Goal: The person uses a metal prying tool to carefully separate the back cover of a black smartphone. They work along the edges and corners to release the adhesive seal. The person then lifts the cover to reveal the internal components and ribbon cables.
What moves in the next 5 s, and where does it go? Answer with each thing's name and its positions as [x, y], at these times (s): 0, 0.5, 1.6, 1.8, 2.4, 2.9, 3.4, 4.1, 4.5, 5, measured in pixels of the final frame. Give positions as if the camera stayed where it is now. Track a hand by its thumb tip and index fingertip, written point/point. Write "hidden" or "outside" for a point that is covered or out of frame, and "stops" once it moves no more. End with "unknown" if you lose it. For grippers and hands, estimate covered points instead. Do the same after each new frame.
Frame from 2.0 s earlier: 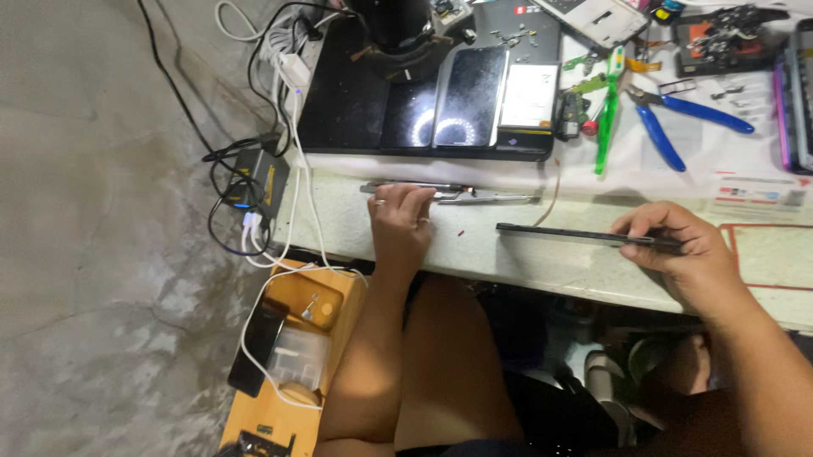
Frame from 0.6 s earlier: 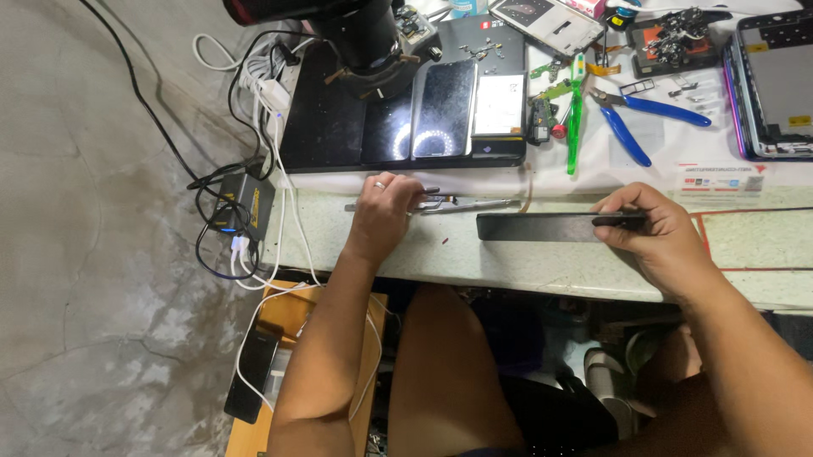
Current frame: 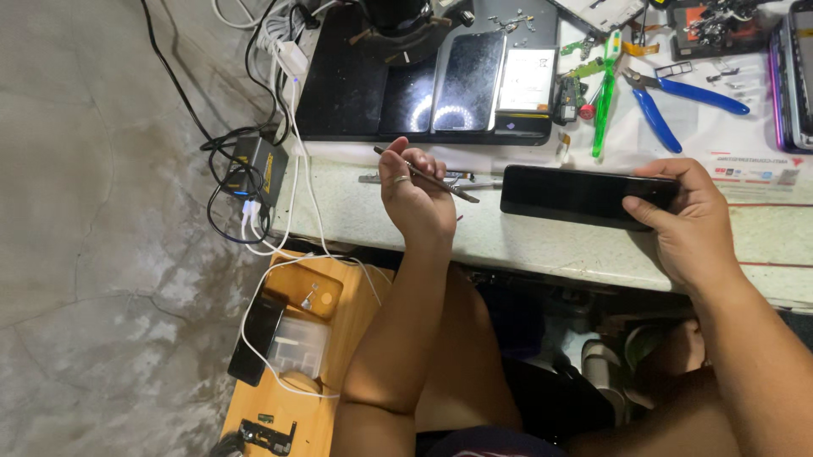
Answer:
black smartphone: [588, 198] [528, 168] [498, 188] [550, 202] [537, 201] [503, 184] [479, 176] [457, 169] stops
metal prying tool: [427, 175] [418, 147] [406, 170] [446, 187] [444, 193] [445, 204] [426, 192] [404, 174] [401, 173] [404, 159]
left hand: [377, 152]/[398, 140] [431, 155]/[429, 157] [442, 157]/[435, 142] [490, 173]/[483, 158] [483, 177]/[474, 169] [474, 189]/[469, 188] [451, 179]/[447, 175] [433, 166]/[418, 161] [430, 165]/[415, 160] [427, 159]/[420, 156]
right hand: [622, 200]/[636, 171] [558, 171]/[566, 147] [510, 198]/[528, 170] [562, 212]/[585, 184] [547, 213]/[563, 185] [505, 195]/[517, 169] [485, 185]/[498, 169] [468, 176]/[481, 149] stops

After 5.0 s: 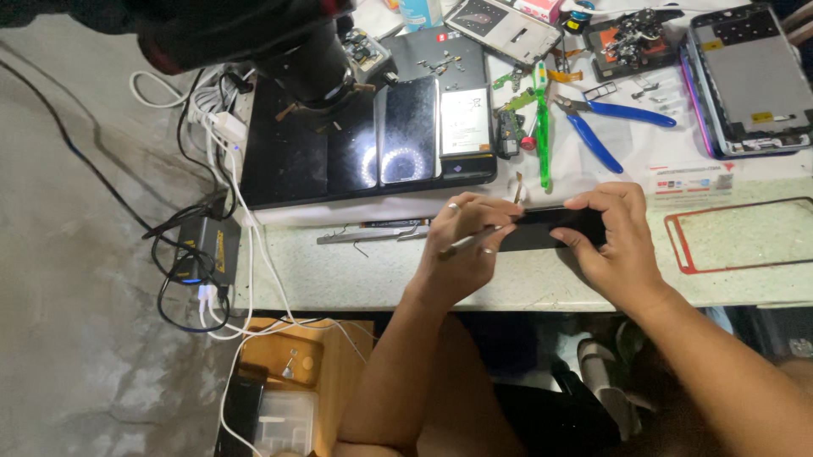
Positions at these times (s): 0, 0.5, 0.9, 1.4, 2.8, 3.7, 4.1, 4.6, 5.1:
black smartphone: [539, 230] [529, 227] [525, 226] [528, 226] [520, 231] [514, 233] [502, 229] [499, 236] [500, 229]
metal prying tool: [480, 236] [453, 252] [436, 250] [412, 221] [426, 201] [449, 299] [436, 275] [419, 258] [449, 276]
left hand: [511, 228]/[508, 229] [486, 224]/[471, 233] [469, 222]/[451, 228] [464, 213]/[448, 208] [460, 217]/[443, 202] [474, 249]/[458, 264] [464, 246]/[446, 254] [459, 245]/[443, 242] [474, 247]/[462, 253]
right hand: [555, 234]/[576, 202] [545, 231]/[564, 201] [544, 231]/[562, 201] [545, 231]/[565, 201] [538, 233]/[558, 207] [534, 243]/[510, 223] [523, 243]/[502, 220] [519, 245]/[505, 227] [515, 236]/[506, 206]

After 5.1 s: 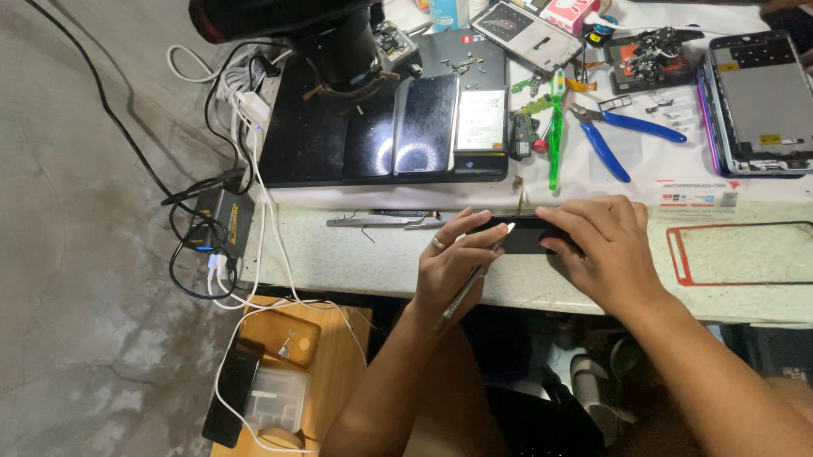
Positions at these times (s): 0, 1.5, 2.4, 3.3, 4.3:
black smartphone: [531, 235] [544, 236] [520, 234] [534, 218] [588, 192]
metal prying tool: [474, 278] [510, 253] [460, 264] [415, 244] [478, 239]
left hand: [503, 251]/[490, 255] [530, 239]/[527, 237] [485, 233]/[475, 240] [449, 224]/[431, 219] [520, 237]/[502, 227]
right hand: [545, 244]/[541, 211] [541, 246]/[540, 218] [534, 241]/[533, 210] [549, 228]/[555, 196] [561, 213]/[585, 180]

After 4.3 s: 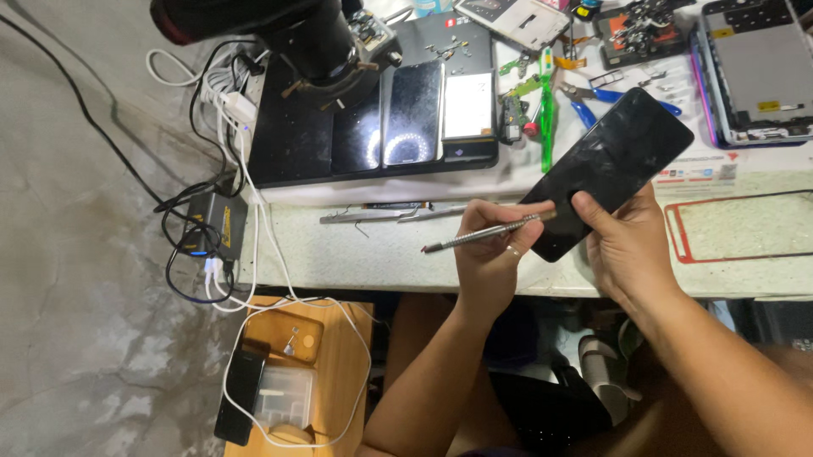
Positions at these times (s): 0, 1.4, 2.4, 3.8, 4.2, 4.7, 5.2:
black smartphone: [606, 174] [553, 216] [547, 220] [547, 216] stops
metal prying tool: [489, 232] [474, 236] [475, 251] [489, 261] [495, 251] [503, 248] [428, 235]
left hand: [534, 227]/[514, 218] [509, 221]/[495, 217] [500, 230]/[499, 233] [516, 229]/[506, 237] [505, 226]/[512, 229] [506, 228]/[515, 224] [468, 218]/[453, 210]
right hand: [577, 199]/[602, 161] [559, 215]/[570, 188] [556, 219]/[571, 199] [546, 214]/[561, 193] [547, 214]/[562, 192] [547, 216]/[563, 195] [556, 213]/[571, 188]

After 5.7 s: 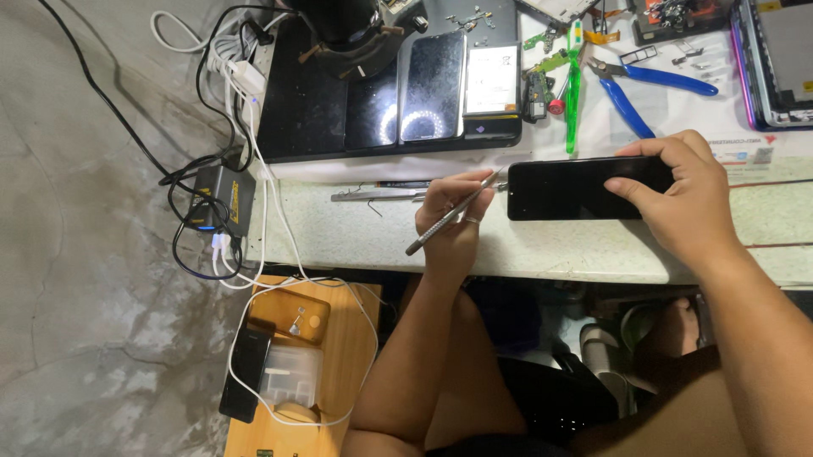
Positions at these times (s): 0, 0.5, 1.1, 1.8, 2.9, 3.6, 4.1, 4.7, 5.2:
metal prying tool: [455, 211] [449, 196] [471, 214] [485, 219] [456, 195] [457, 202] [457, 178] [459, 182] [454, 184]
left hand: [491, 192]/[478, 186] [489, 186]/[478, 178] [503, 197]/[498, 191] [512, 192]/[510, 191] [496, 188]/[484, 179] [497, 190]/[485, 185] [499, 181]/[489, 174] [498, 183]/[487, 175] [497, 171]/[484, 165]
right hand: [612, 186]/[628, 160] [613, 187]/[629, 162] [614, 187]/[631, 165] [618, 186]/[636, 165] [570, 208]/[557, 168] [571, 209]/[556, 170] [575, 205]/[558, 176] [578, 204]/[562, 172] [593, 188]/[610, 153]

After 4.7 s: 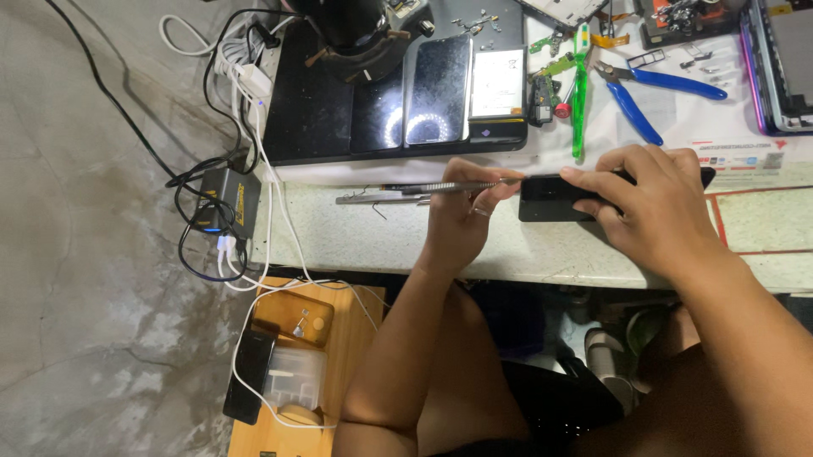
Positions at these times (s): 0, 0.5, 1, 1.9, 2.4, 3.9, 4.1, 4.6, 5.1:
black smartphone: [611, 196] [611, 193] [575, 212] [576, 223] [569, 229] [574, 233] [575, 235] [568, 238] [580, 240]
metal prying tool: [462, 185] [457, 188] [491, 169] [540, 204] [498, 157] [500, 199] [507, 195] [484, 149] [499, 158]
left hand: [502, 187]/[491, 179] [500, 175]/[487, 169] [545, 157]/[534, 152] [550, 185]/[560, 175] [537, 164]/[535, 160] [546, 178]/[535, 173] [545, 180]/[539, 172] [530, 162]/[514, 154] [542, 170]/[528, 161]
right hand: [583, 209]/[567, 177] [598, 192]/[616, 157] [570, 209]/[582, 161] [562, 215]/[578, 168] [559, 223]/[570, 178] [563, 226]/[578, 158] [565, 228]/[575, 160] [563, 232]/[568, 168] [570, 236]/[571, 172]

